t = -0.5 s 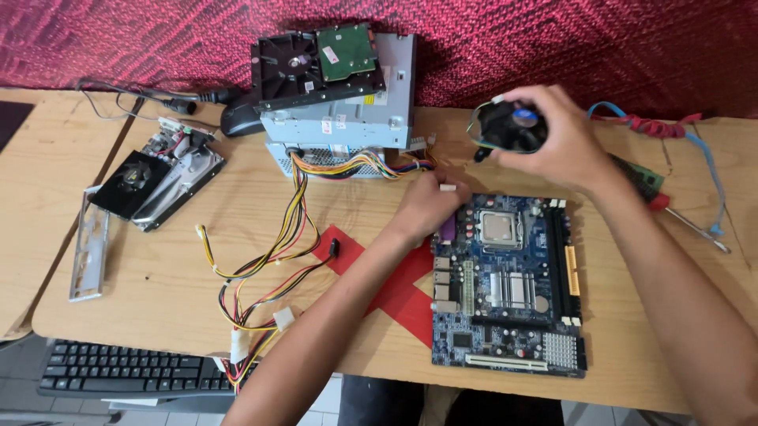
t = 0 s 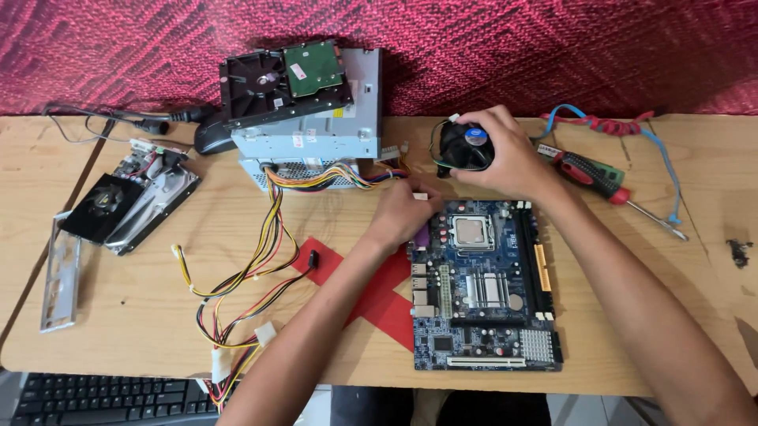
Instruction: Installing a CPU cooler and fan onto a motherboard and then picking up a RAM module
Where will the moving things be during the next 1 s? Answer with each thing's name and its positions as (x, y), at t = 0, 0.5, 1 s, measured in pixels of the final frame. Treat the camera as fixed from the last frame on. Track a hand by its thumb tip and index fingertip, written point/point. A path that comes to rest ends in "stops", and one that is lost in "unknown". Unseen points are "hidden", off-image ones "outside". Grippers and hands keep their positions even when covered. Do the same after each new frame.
right hand: (456, 179)/(459, 120) (506, 205)/(501, 197) (511, 205)/(502, 200)

